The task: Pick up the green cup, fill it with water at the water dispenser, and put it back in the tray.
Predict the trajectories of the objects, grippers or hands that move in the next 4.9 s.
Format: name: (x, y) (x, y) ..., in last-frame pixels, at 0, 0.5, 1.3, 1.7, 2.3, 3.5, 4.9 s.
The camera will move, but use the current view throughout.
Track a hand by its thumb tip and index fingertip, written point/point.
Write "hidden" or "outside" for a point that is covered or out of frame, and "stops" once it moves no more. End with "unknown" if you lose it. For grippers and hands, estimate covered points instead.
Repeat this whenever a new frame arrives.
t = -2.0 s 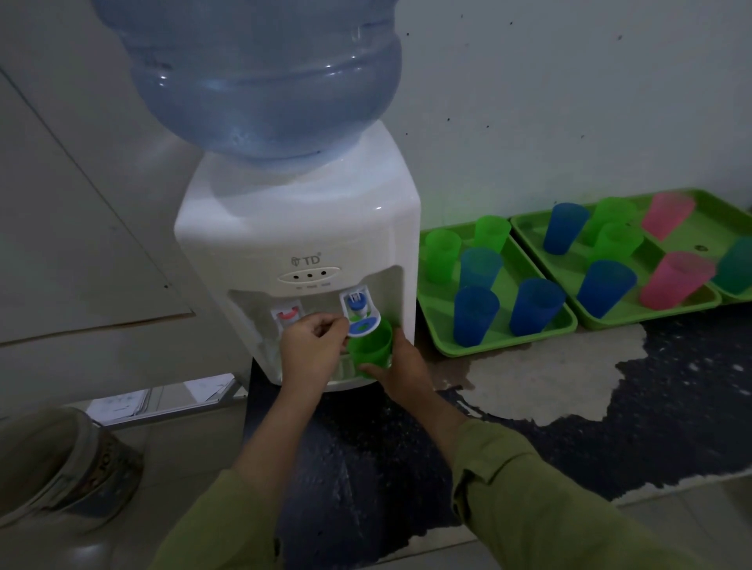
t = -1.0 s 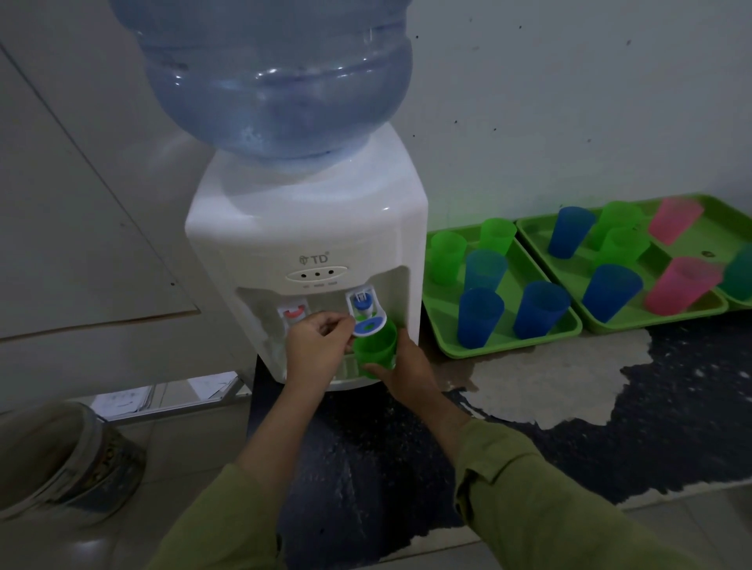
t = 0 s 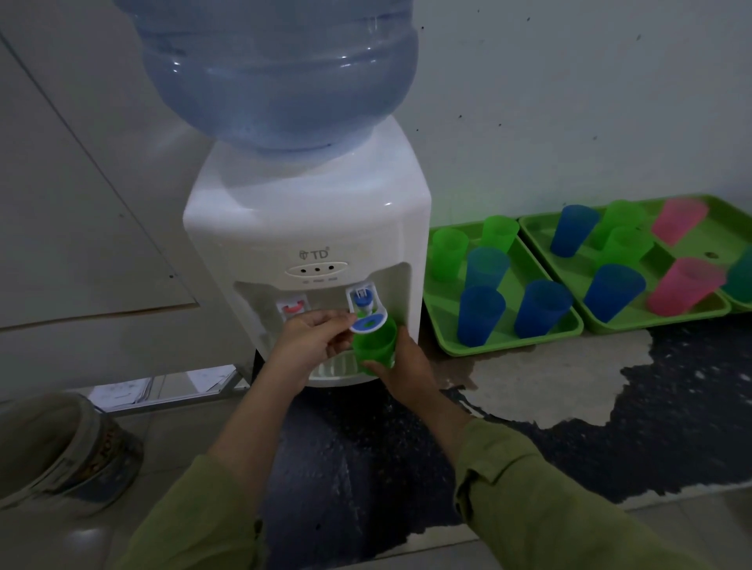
green plastic cup: (375, 344) (375, 348) (379, 347) (386, 353) (431, 370) outside (713, 219)
left hand: (353, 318)/(355, 319) (356, 328)/(353, 322) (357, 317)/(347, 318) (358, 324)/(349, 322) (401, 366)/(392, 364) (716, 267)/(701, 258) (694, 255)/(666, 239)
right hand: (363, 365)/(386, 329) (362, 363)/(384, 327) (362, 362)/(384, 332) (370, 371)/(393, 341) (433, 399)/(443, 365) outside (728, 224)/(736, 207)

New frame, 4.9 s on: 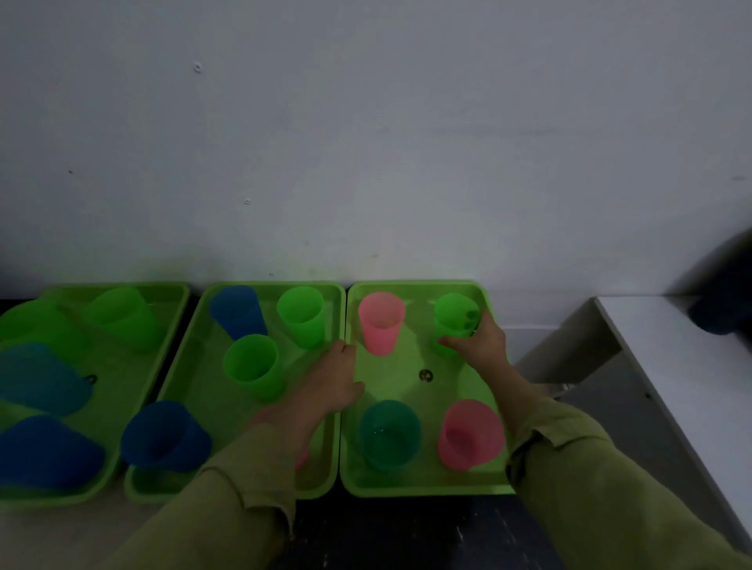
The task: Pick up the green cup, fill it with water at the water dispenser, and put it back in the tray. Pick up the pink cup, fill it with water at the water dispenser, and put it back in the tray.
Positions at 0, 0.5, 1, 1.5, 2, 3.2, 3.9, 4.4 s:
pink plastic cup: (381, 323) (385, 320) (377, 321) (245, 351) outside outside outside outside
left hand: (363, 382)/(354, 349) (393, 337)/(366, 292) (390, 324)/(358, 284) (241, 368)/(214, 296) outside outside outside outside
right hand: (438, 341)/(471, 313) (447, 347)/(484, 310) (423, 332)/(459, 291) (228, 392)/(264, 330) outside/(26, 437) outside outside outside

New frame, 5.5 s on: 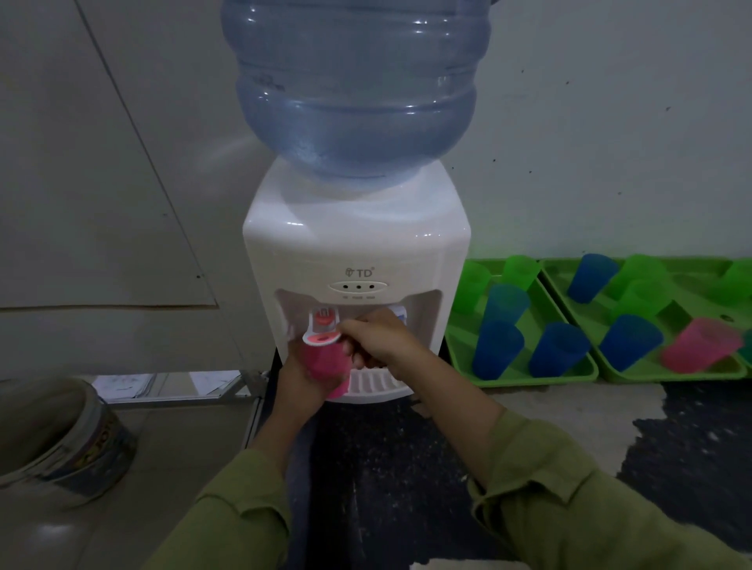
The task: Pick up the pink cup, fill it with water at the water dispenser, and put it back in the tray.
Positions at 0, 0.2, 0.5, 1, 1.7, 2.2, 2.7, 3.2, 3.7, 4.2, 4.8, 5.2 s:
pink plastic cup: (328, 365) (326, 365) (326, 366) (327, 365) (329, 366) (328, 365) (328, 365) (325, 368) (326, 369) (328, 370) (357, 418) (490, 424)
red dispenser tap lever: (322, 335) (322, 333) (321, 334) (323, 335) (327, 334) (330, 335) (333, 334) (335, 353) stops
left hand: (352, 370)/(326, 344) (345, 371)/(325, 342) (344, 372)/(322, 340) (345, 376)/(320, 337) (345, 379)/(318, 338) (342, 381)/(316, 341) (345, 379)/(319, 340) (345, 377)/(318, 345) (339, 377)/(317, 348) (339, 378)/(317, 347) (375, 425)/(329, 396) (505, 429)/(450, 387)
right hand: (340, 327)/(346, 349) (342, 326)/(345, 350) (341, 325)/(339, 347) (342, 326)/(343, 344) (349, 326)/(348, 344) (353, 325)/(351, 345) (354, 325)/(353, 345) (358, 347)/(360, 364) (344, 338)/(352, 356) (352, 346)/(356, 353) (438, 400)/(434, 388) (524, 439)/(515, 393)

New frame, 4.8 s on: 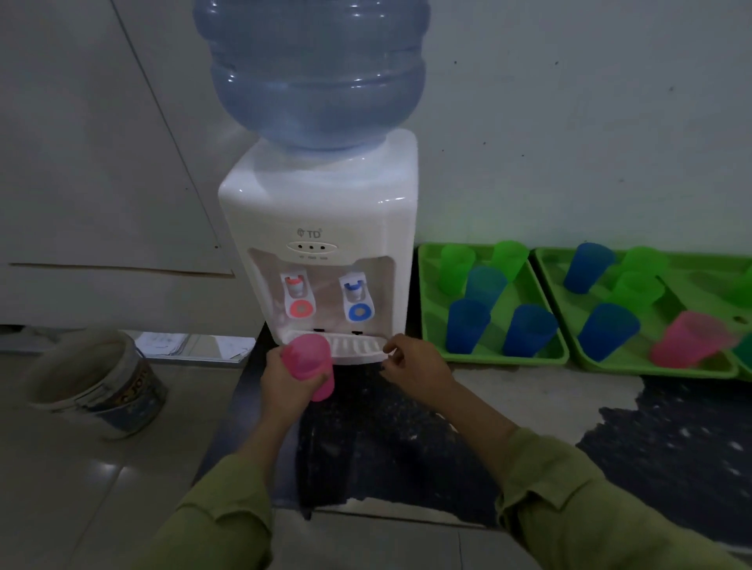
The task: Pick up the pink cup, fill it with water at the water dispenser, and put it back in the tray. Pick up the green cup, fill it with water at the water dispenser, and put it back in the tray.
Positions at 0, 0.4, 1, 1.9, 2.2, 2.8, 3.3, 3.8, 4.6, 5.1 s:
pink plastic cup: (310, 365) (410, 374) (592, 291) (734, 240) (711, 257) (698, 273) stops
green plastic cup: (638, 264) (638, 264) (638, 264) (638, 264) (638, 264) (638, 264) (638, 264) (643, 267) (631, 231) (509, 306)
left hand: (328, 375)/(293, 347) (433, 385)/(390, 344) (616, 303)/(579, 259) (610, 267)/(589, 252) (604, 263)/(585, 248) (610, 262)/(591, 244) (658, 265)/(635, 233) (661, 271)/(632, 241) (657, 240)/(622, 204) (524, 314)/(494, 269)
right hand: (385, 358)/(386, 349) (456, 399)/(458, 359) (588, 320)/(598, 280) (723, 258)/(731, 251) (697, 270)/(723, 258) (685, 285)/(702, 282) (676, 302)/(686, 303) (678, 302)/(678, 306) (622, 260)/(636, 230) (499, 329)/(516, 299)

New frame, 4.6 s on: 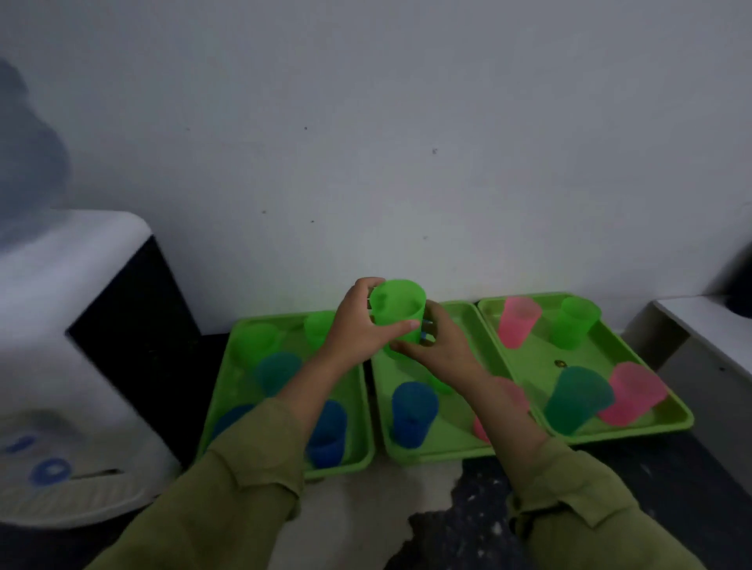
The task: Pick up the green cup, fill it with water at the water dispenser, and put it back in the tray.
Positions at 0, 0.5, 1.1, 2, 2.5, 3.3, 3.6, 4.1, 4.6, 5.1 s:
green plastic cup: (397, 311) (239, 438) (117, 520) (91, 478) (95, 478) (95, 473) stops
blue dispenser tap lever: (49, 470) (49, 470) (49, 470) (49, 470) (48, 470) outside outside outside stops
left hand: (415, 323)/(384, 282) (229, 465)/(207, 396) (3, 509)/outside (4, 485)/outside (32, 468)/(35, 474) outside outside outside outside outside
right hand: (392, 346)/(409, 306) (212, 482)/(249, 427) (72, 568)/(131, 498) (57, 516)/(84, 473) (53, 509)/(90, 478) (53, 511)/(102, 475) (51, 513)/(102, 472) stops

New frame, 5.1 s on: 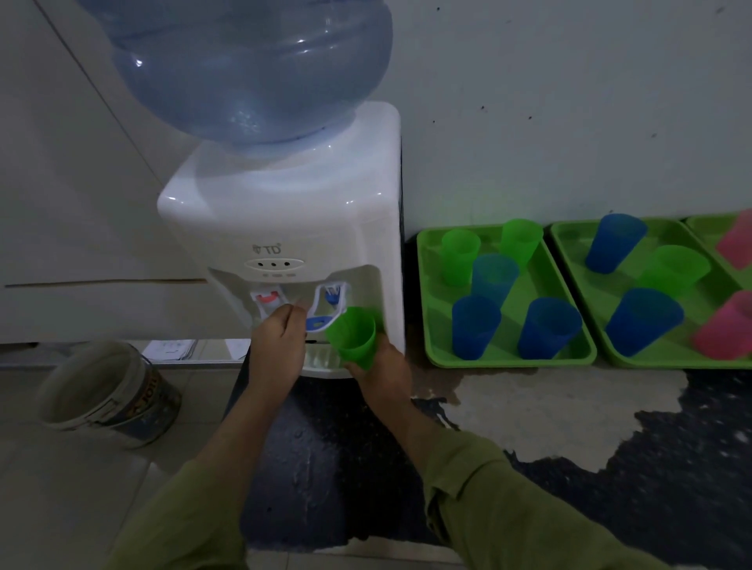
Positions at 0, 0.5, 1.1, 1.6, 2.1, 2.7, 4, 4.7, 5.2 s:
green plastic cup: (353, 336) (352, 335) (354, 336) (354, 337) (353, 337) (354, 342) (429, 366) (675, 213) (714, 203)
blue dispenser tap lever: (321, 319) (320, 320) (321, 321) (322, 320) (326, 322) (345, 327) (343, 326) (343, 326) hidden
left hand: (298, 302)/(303, 329) (297, 302)/(302, 328) (299, 302)/(303, 327) (299, 305)/(303, 330) (308, 317)/(316, 330) (330, 319)/(325, 333) (379, 364)/(378, 363) (587, 253)/(581, 250) (629, 239)/(611, 229)
right hand: (344, 363)/(369, 337) (344, 363)/(366, 341) (343, 364)/(367, 340) (345, 361)/(368, 339) (337, 357)/(360, 331) (337, 361)/(359, 335) (407, 387)/(437, 368) (645, 232)/(682, 221) (693, 219)/(721, 206)

